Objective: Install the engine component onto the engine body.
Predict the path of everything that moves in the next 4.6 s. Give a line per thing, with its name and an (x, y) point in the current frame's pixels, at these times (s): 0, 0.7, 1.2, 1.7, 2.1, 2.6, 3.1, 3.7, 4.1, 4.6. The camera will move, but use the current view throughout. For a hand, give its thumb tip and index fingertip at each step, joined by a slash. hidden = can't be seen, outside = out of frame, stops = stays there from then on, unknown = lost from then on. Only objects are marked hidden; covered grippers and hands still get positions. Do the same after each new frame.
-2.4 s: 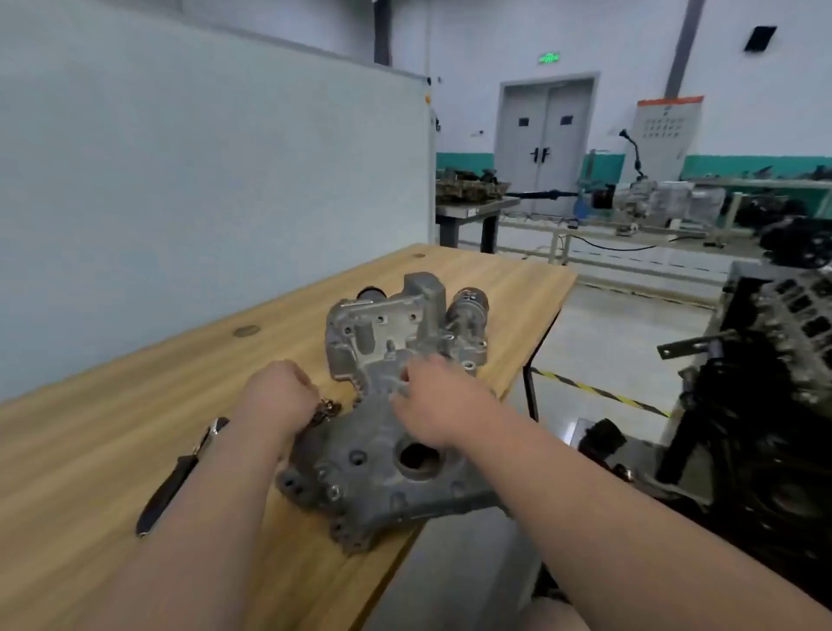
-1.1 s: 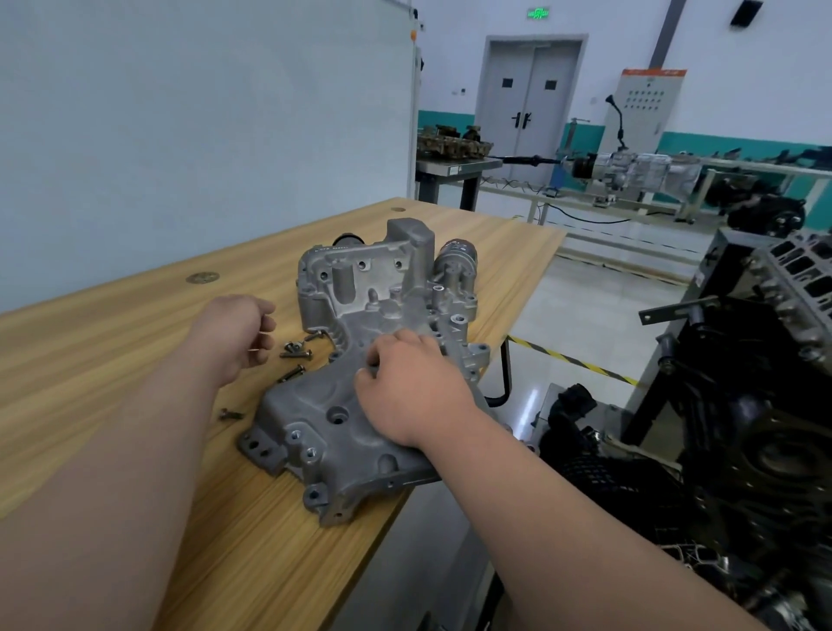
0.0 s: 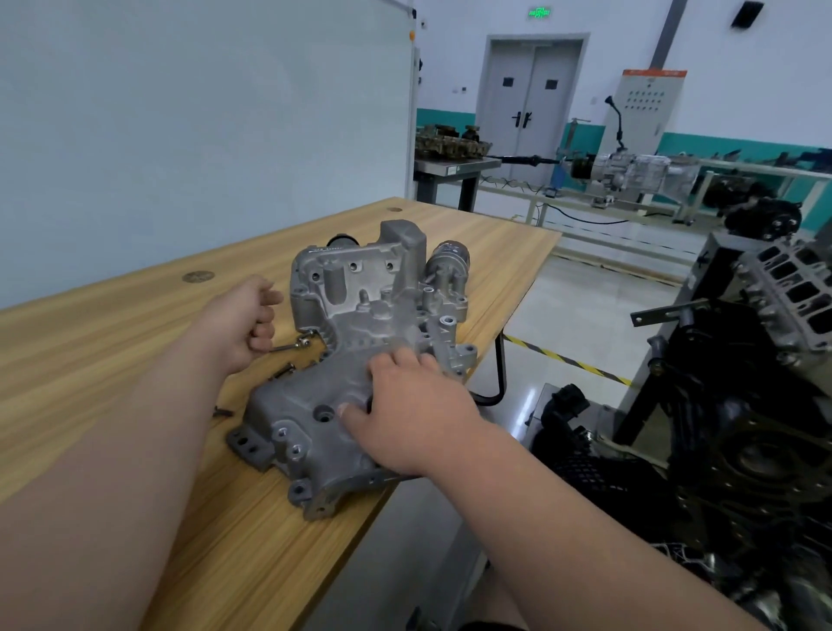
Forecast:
gray aluminum engine timing cover with oil filter: (368, 354) (417, 366) (420, 361) (430, 375) (429, 363) (595, 323) outside outside outside outside
left hand: (267, 286)/(280, 300) (321, 300)/(302, 315) (341, 247)/(342, 288) (360, 272)/(354, 296) (354, 236)/(359, 259) (480, 79)/(475, 120) outside outside outside outside
right hand: (343, 396)/(371, 367) (445, 414)/(462, 394) (497, 381)/(525, 433) (505, 386)/(514, 430) (503, 369)/(494, 408) (696, 429)/(706, 506) outside outside outside outside

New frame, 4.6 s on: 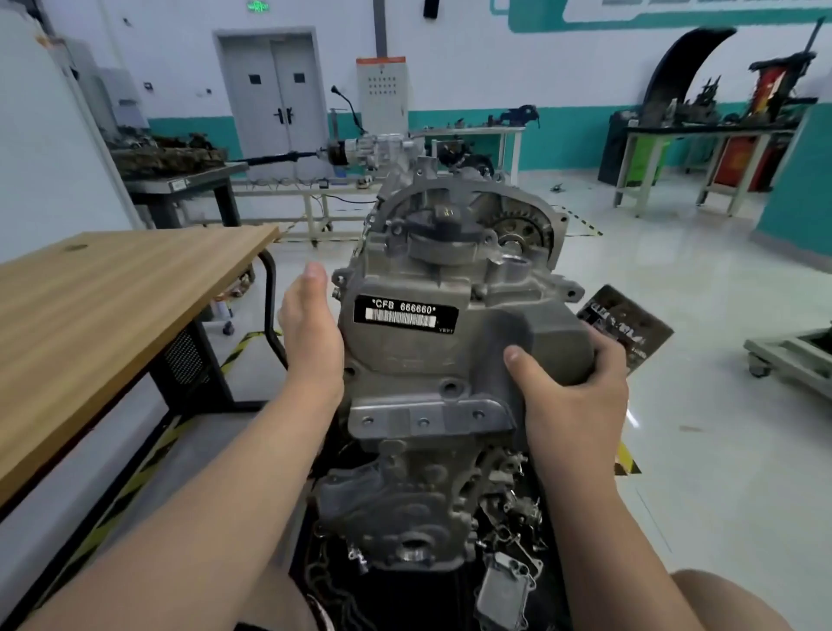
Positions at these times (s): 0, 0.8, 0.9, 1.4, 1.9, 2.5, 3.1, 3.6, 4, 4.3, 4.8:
gray aluminum engine timing cover with oil filter: (442, 390) (435, 319) (432, 334) (443, 345) (436, 330) (448, 309) (430, 334) (432, 326) (430, 320) (421, 337) (437, 342)
left hand: (315, 263)/(325, 264) (322, 194)/(328, 199) (323, 215)/(325, 216) (332, 218)/(337, 224) (353, 169)/(342, 179) (341, 171)/(343, 177) (358, 226)/(354, 203) (357, 253)/(349, 224) (360, 246)/(346, 216) (309, 341)/(310, 347) (363, 407)/(393, 425)
right hand: (512, 351)/(567, 322) (507, 265)/(564, 245) (502, 281)/(558, 259) (508, 267)/(558, 241) (525, 257)/(584, 246) (526, 242)/(601, 213) (513, 280)/(577, 254) (511, 295)/(570, 263) (512, 293)/(574, 266) (481, 293)/(550, 263) (485, 300)/(553, 266)

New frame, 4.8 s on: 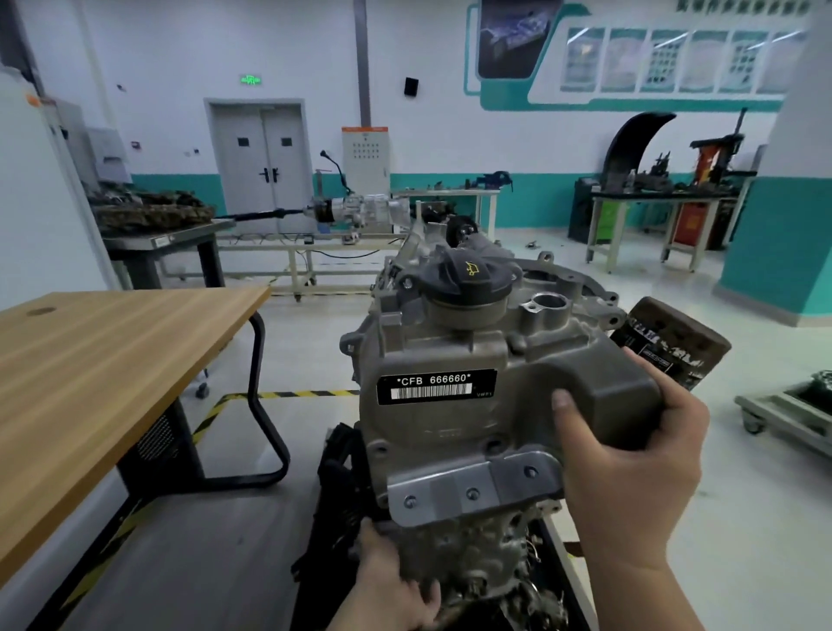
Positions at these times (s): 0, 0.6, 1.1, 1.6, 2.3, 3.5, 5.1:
gray aluminum engine timing cover with oil filter: (478, 436) (504, 422) (499, 415) (501, 408) (497, 409) (431, 386) (503, 417)
left hand: (380, 506)/(417, 529) (400, 511)/(373, 562) (409, 510)/(374, 545) (383, 506)/(423, 562) (411, 496)/(431, 554) (409, 500)/(447, 543) (444, 310)/(389, 287)
right hand: (566, 405)/(633, 361) (588, 373)/(656, 353) (579, 357)/(636, 324) (592, 349)/(646, 326) (585, 347)/(642, 320) (503, 532)/(459, 522) (507, 525)/(458, 524)

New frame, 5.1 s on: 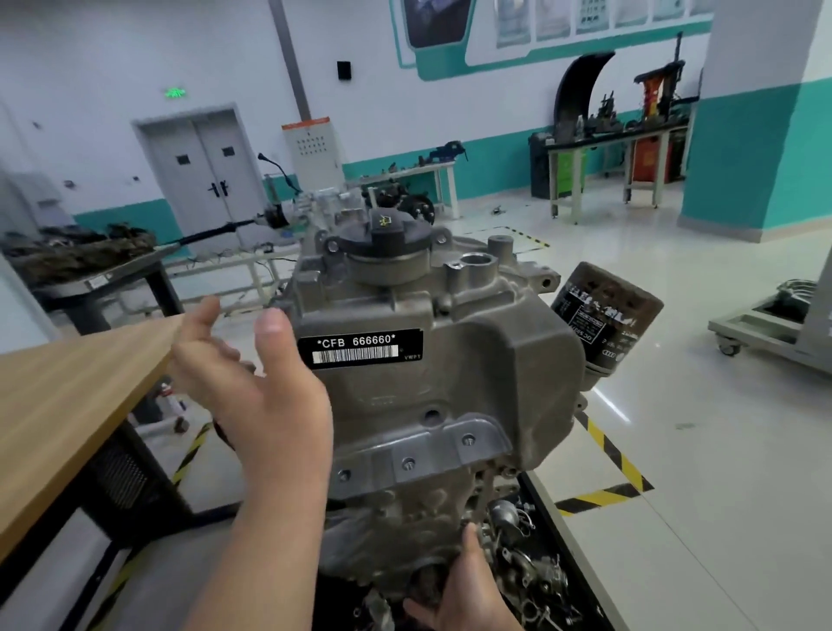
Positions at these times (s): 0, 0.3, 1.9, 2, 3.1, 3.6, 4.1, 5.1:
gray aluminum engine timing cover with oil filter: (422, 410) (418, 405) (418, 406) (420, 404) hidden (411, 396) stops
left hand: (270, 318)/(227, 299) (298, 275)/(249, 281) (361, 310)/(290, 277) (293, 354)/(244, 328) unknown
right hand: (466, 515)/(416, 524) (458, 513)/(410, 519) (434, 472)/(415, 507) (438, 476)/(413, 509) unknown

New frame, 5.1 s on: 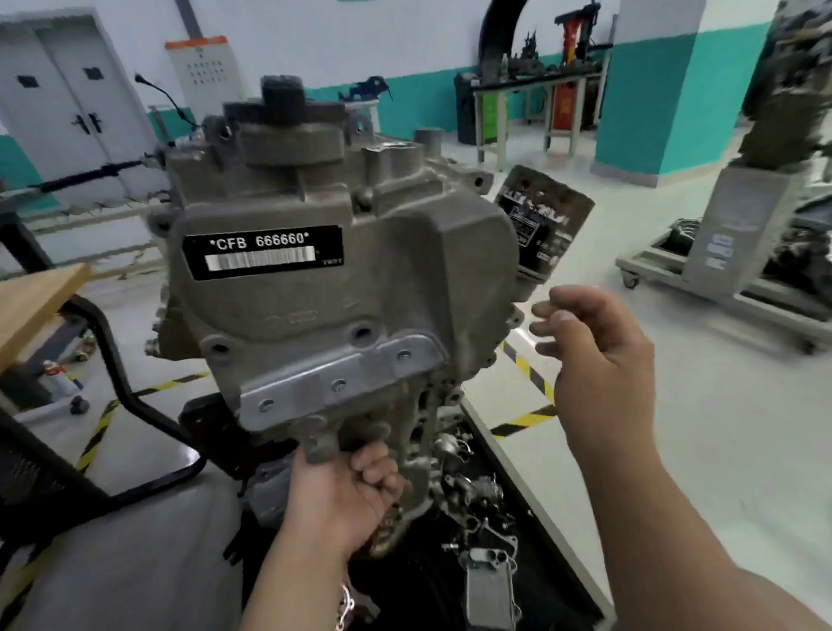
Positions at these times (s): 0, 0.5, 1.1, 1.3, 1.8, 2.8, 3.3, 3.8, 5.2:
gray aluminum engine timing cover with oil filter: (345, 325) (302, 313) (296, 325) (302, 322) (363, 333) (380, 324) (352, 336) (354, 342) (374, 328)
left hand: (338, 420)/(367, 433) (382, 406)/(415, 422) (375, 422)/(417, 423) (382, 430)/(415, 438) (355, 504)/(346, 516) (355, 497)/(344, 497) (361, 493)/(345, 497) (361, 493)/(344, 497) (354, 488)/(344, 496)
right hand: (550, 314)/(536, 290) (411, 481)/(386, 489) (403, 458)/(364, 454) (404, 462)/(369, 460) (413, 450)/(378, 457) (392, 468)/(400, 491) (234, 183)/(267, 233) (249, 311)/(301, 332) (363, 468)/(390, 485)

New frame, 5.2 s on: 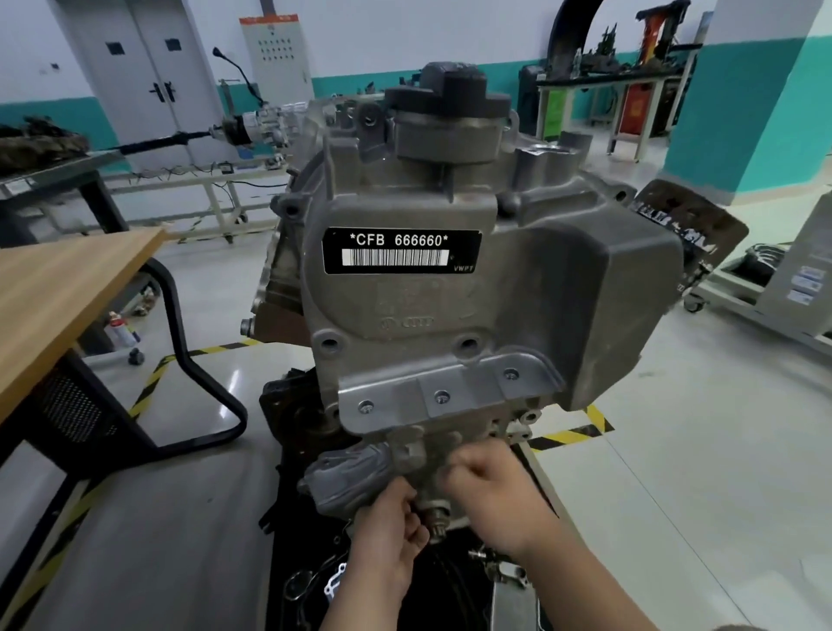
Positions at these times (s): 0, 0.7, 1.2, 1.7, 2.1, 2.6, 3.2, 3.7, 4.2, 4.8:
gray aluminum engine timing cover with oil filter: (455, 332) (410, 316) (382, 297) (380, 309) (378, 306) (419, 312) (430, 306) (452, 309) (449, 301) (430, 314)
left hand: (411, 491)/(404, 498) (450, 467)/(454, 444) (466, 462)/(439, 495) (463, 454)/(492, 475) (471, 441)/(497, 482) (420, 499)/(400, 539) (414, 490)/(399, 500) (363, 514)/(351, 514) (403, 546)/(390, 576) (461, 473)/(470, 473)
right hand: (438, 478)/(468, 503) (407, 453)/(441, 469) (462, 504)/(449, 512) (468, 458)/(442, 475) (473, 449)/(431, 478) (484, 446)/(413, 470) (479, 446)/(420, 473) (479, 445)/(422, 466) (480, 445)/(424, 471) (491, 442)/(457, 489)

